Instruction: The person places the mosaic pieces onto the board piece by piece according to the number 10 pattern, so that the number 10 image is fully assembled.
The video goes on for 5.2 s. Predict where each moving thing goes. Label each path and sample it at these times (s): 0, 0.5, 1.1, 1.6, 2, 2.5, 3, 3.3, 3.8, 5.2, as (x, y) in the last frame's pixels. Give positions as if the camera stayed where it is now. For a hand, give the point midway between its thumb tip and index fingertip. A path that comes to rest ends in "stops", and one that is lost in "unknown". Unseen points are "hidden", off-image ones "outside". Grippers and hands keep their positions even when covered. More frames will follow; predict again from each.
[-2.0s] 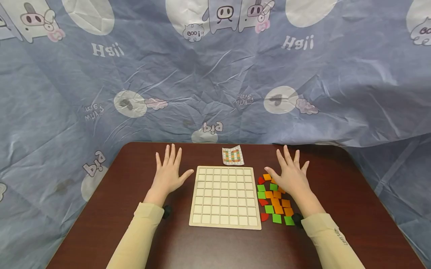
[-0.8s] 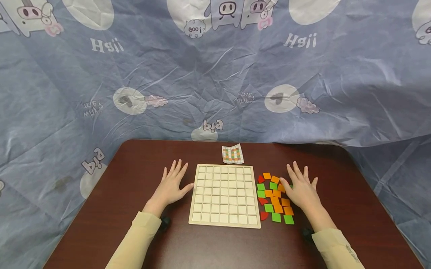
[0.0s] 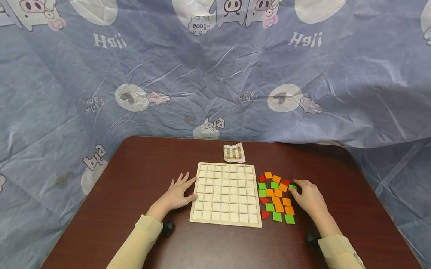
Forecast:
green square tile: (292, 188) (293, 189) (295, 190) (278, 180) (245, 175) (211, 174) (204, 173) stops
left hand: (202, 186) (202, 189) (202, 191) (201, 192) stops
right hand: (297, 186) (298, 190) (299, 191) (280, 182) (249, 176) (216, 174) (208, 172) (208, 173) (209, 174) (280, 179)

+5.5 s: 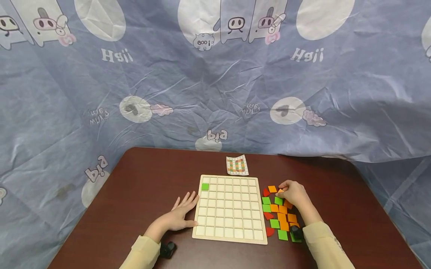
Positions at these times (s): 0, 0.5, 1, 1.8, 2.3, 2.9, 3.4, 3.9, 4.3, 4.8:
orange square tile: (281, 191) (278, 187) (251, 182) (216, 183) (213, 185) stops
right hand: (284, 193) (279, 189) (254, 181) (221, 183) (217, 185) (217, 186) (231, 179) (264, 174) (275, 181) (276, 187)

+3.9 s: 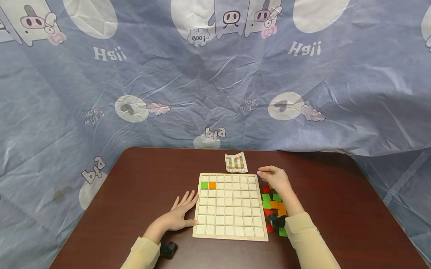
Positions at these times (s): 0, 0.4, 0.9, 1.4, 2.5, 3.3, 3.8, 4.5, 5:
orange square tile: (271, 186) (271, 186) (272, 185) (274, 186) (258, 182) (220, 187) (213, 191) stops
right hand: (263, 171) (275, 178) (275, 184) (276, 186) (261, 182) (224, 186) (217, 189) stops

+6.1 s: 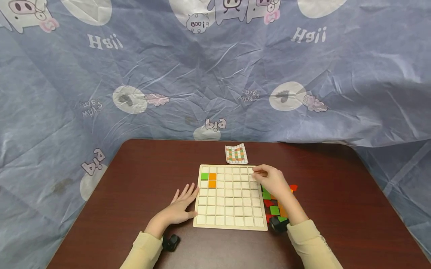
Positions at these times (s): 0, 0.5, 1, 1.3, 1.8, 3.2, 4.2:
orange square tile: (288, 192) (288, 192) (288, 191) (288, 191) (289, 192) (242, 186) (212, 190)
right hand: (257, 173) (287, 184) (290, 190) (292, 192) (293, 192) (246, 186) (216, 190)

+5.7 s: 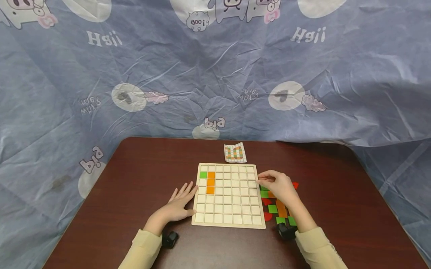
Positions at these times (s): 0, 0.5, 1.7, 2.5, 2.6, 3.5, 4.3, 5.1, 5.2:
orange square tile: (290, 203) (290, 203) (290, 203) (290, 203) (289, 202) (244, 189) (215, 193) (210, 199) (210, 199)
right hand: (263, 179) (289, 195) (292, 204) (292, 205) (291, 203) (248, 189) (220, 192) (214, 198) (214, 199)

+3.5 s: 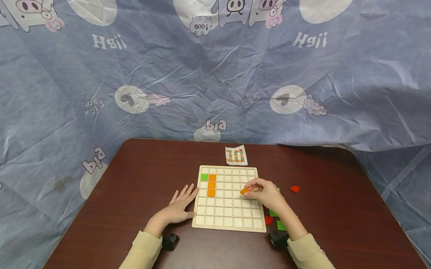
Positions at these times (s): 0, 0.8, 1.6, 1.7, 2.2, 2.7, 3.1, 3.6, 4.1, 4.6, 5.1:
orange square tile: (244, 191) (216, 195) (211, 201) stops
orange square tile: (281, 200) (281, 200) (281, 200) (281, 200) (281, 200) (281, 200) (281, 200) (281, 200) (283, 201) (284, 200) (264, 195)
right hand: (249, 191) (220, 194) (215, 200) (215, 201) (225, 192) (255, 186) (276, 184) (283, 197) (284, 203) (285, 202) (268, 196)

